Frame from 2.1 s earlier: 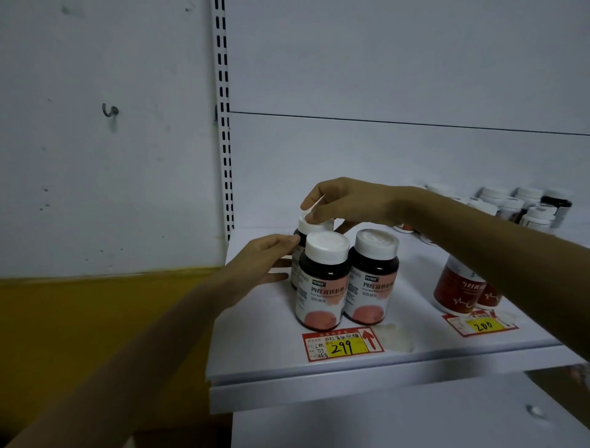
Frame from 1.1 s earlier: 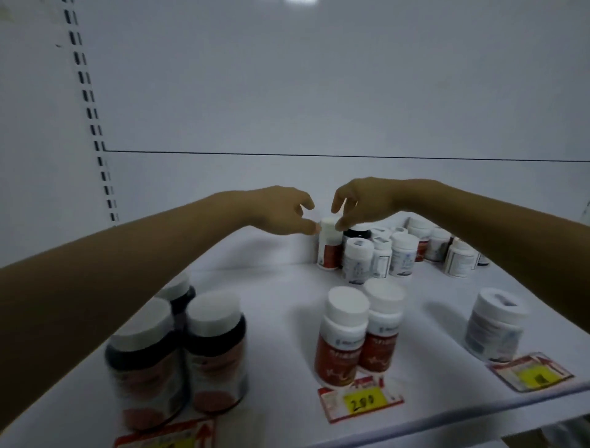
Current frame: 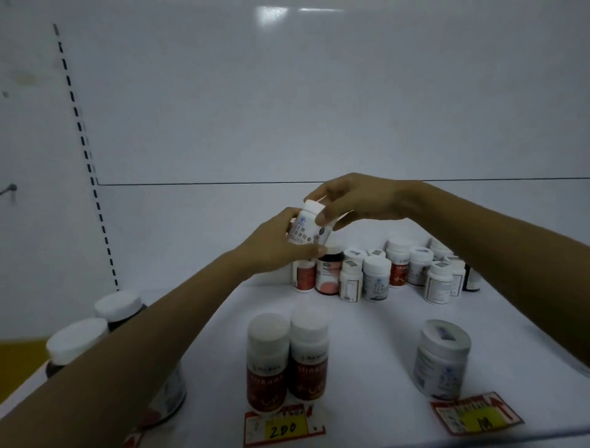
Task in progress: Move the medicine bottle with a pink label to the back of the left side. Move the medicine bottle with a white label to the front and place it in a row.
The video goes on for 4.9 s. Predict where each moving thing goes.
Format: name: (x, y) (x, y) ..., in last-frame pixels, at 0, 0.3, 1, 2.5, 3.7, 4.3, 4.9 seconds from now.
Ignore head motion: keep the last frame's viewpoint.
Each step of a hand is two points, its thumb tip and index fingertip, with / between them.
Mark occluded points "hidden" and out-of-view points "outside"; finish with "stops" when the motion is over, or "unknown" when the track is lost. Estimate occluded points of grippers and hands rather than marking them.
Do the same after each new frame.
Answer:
white bottle with white label: (310, 225) (352, 204) (473, 247) (472, 352) (481, 357) stops
white bottle with white label: (376, 278) (376, 278) (376, 278) (376, 278) (381, 282) (409, 234) (511, 265)
left hand: (326, 251)/(313, 217) (377, 221)/(344, 189) (509, 293)/(442, 219) (468, 394)/(419, 349) (391, 276)/(371, 254) (423, 245)/(389, 218) (543, 289)/(477, 251)
right hand: (321, 224)/(306, 210) (356, 201)/(356, 206) (481, 260)/(477, 235) (489, 395)/(475, 343) (374, 272)/(375, 256) (409, 212)/(409, 214) (527, 236)/(511, 241)

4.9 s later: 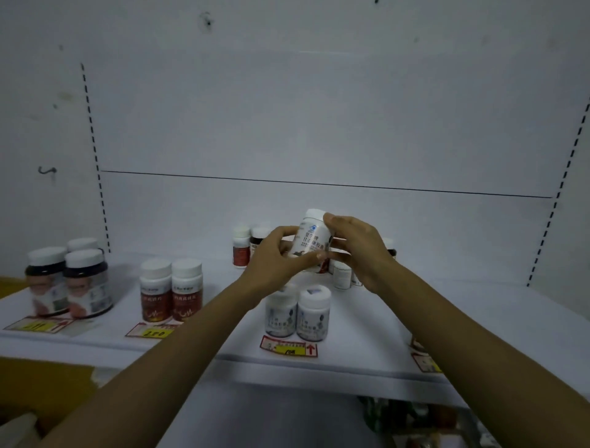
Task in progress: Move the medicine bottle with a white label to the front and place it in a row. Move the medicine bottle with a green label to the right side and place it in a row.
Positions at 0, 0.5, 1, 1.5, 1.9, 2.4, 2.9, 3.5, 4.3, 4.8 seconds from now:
white bottle with white label: (311, 236) (325, 248) (309, 240) (293, 274) (287, 275) stops
small white bottle with green and orange label: (342, 275) (342, 275) (342, 275) (342, 275) (342, 275) (342, 275) (342, 275) (342, 269) (342, 254) (387, 246)
left hand: (322, 253)/(303, 228) (332, 264)/(311, 234) (316, 272)/(290, 232) (285, 314)/(275, 292) (285, 314)/(274, 294) (285, 317)/(276, 294) (256, 278)/(265, 287) (323, 241)/(321, 240) (348, 261)/(336, 234) (397, 266)/(380, 242)
right hand: (326, 217)/(322, 222) (349, 235)/(341, 244) (326, 223)/(322, 227) (290, 276)/(295, 268) (288, 273)/(290, 270) (284, 276)/(287, 273) (304, 257)/(305, 256) (348, 267)/(333, 246) (339, 242)/(354, 240) (388, 225)/(394, 231)

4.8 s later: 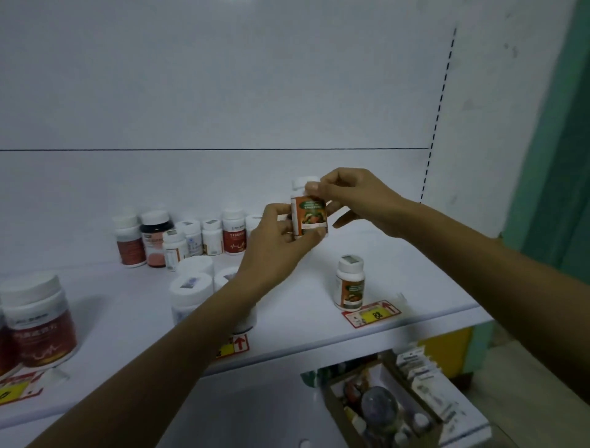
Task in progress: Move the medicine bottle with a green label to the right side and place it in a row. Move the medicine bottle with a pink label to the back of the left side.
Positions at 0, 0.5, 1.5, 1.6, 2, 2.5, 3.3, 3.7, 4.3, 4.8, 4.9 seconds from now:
small white bottle with green and orange label: (309, 208) (385, 207) (376, 275) (375, 277) (374, 276) (375, 277) (375, 277) (375, 277) (375, 277) hidden hidden
dark bottle with pink label: (302, 223) (302, 223) (302, 223) (302, 223) (302, 223) (302, 223) (306, 225) (346, 180) (394, 227) hidden hidden
left hand: (322, 228)/(300, 205) (393, 223)/(368, 199) (365, 298)/(343, 275) (366, 299)/(345, 275) (366, 299)/(346, 274) (349, 243)/(325, 239) (320, 212)/(308, 204) (358, 196)/(322, 173) (391, 276)/(339, 236) unknown
right hand: (307, 184)/(313, 191) (389, 218)/(380, 196) (385, 292)/(370, 263) (384, 293)/(370, 263) (381, 293)/(368, 261) (370, 242)/(360, 232) (301, 214)/(305, 200) (347, 156)/(347, 145) (469, 251)/(385, 194) unknown

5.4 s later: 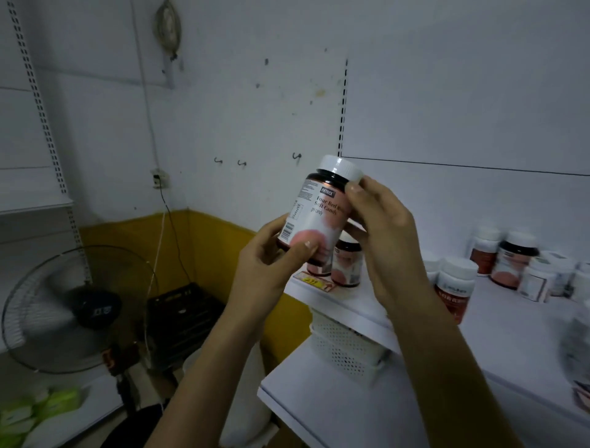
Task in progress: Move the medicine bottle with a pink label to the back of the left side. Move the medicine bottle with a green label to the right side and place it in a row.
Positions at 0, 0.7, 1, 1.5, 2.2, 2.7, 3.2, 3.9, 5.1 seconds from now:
dark bottle with pink label: (319, 211) (324, 168) (338, 164) (370, 203) (362, 233) (365, 230) hidden hidden hidden
small white bottle with green and orange label: (537, 279) (537, 279) (537, 279) (537, 279) (537, 279) (537, 279) (537, 279) (521, 260) (526, 212)
left hand: (313, 242)/(307, 212) (325, 188)/(306, 156) (330, 179)/(323, 161) (333, 201)/(343, 200) (330, 214)/(350, 222) (337, 185)/(355, 195) (457, 208)/(466, 193) (484, 233)/(488, 218) (502, 224)/(511, 200)
right hand: (350, 188)/(351, 174) (339, 143)/(340, 142) (353, 144)/(353, 136) (366, 188)/(369, 181) (356, 219)/(358, 218) (373, 200)/(377, 203) (484, 205)/(497, 201) (511, 233)/(530, 237) (525, 194)/(541, 184)

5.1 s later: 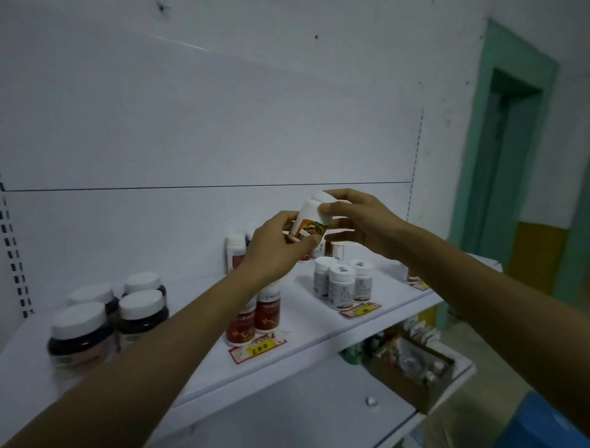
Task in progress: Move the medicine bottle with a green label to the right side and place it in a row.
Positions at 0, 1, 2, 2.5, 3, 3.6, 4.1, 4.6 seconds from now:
small white bottle with green and orange label: (313, 219) (430, 278) (394, 238) (394, 255) stops
left hand: (317, 232)/(303, 212) (438, 288)/(409, 267) (418, 266)/(389, 255) (419, 273)/(399, 267) (419, 274)/(399, 267) (413, 271)/(391, 255) (383, 234)/(371, 226) (351, 240)/(346, 231)
right hand: (320, 207)/(317, 198) (433, 256)/(424, 262) (391, 227)/(388, 227) (392, 251)/(390, 248) (394, 249)/(390, 251) (393, 241)/(386, 244) (356, 231)/(352, 226) (335, 237)/(338, 234)

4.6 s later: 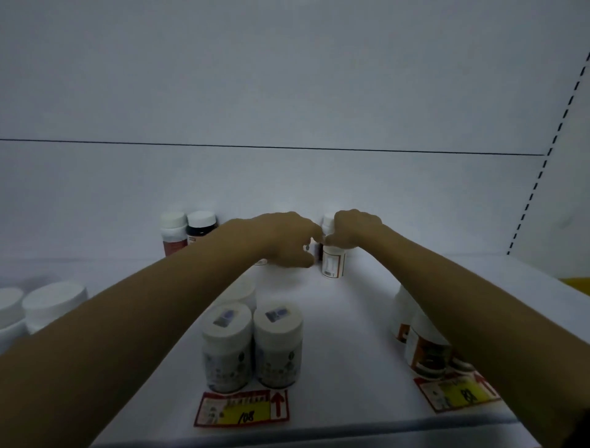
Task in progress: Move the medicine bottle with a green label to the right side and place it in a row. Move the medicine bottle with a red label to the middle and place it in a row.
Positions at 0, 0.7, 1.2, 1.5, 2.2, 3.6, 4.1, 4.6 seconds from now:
small white bottle with green and orange label: (334, 257) (383, 199) (446, 213) (462, 227) (454, 287) (454, 292) hidden hidden
left hand: (315, 254)/(323, 235) (394, 217)/(383, 205) (450, 238)/(433, 223) (474, 254)/(437, 219) (475, 335)/(430, 273) (396, 273)/(365, 254) (271, 231)/(266, 199) (258, 238)/(251, 214)
right hand: (322, 240)/(331, 235) (394, 170)/(384, 171) (469, 188)/(450, 176) (482, 198)/(465, 194) (450, 272)/(440, 261) (407, 215)/(403, 218) (280, 213)/(288, 200) (271, 208)/(283, 197)

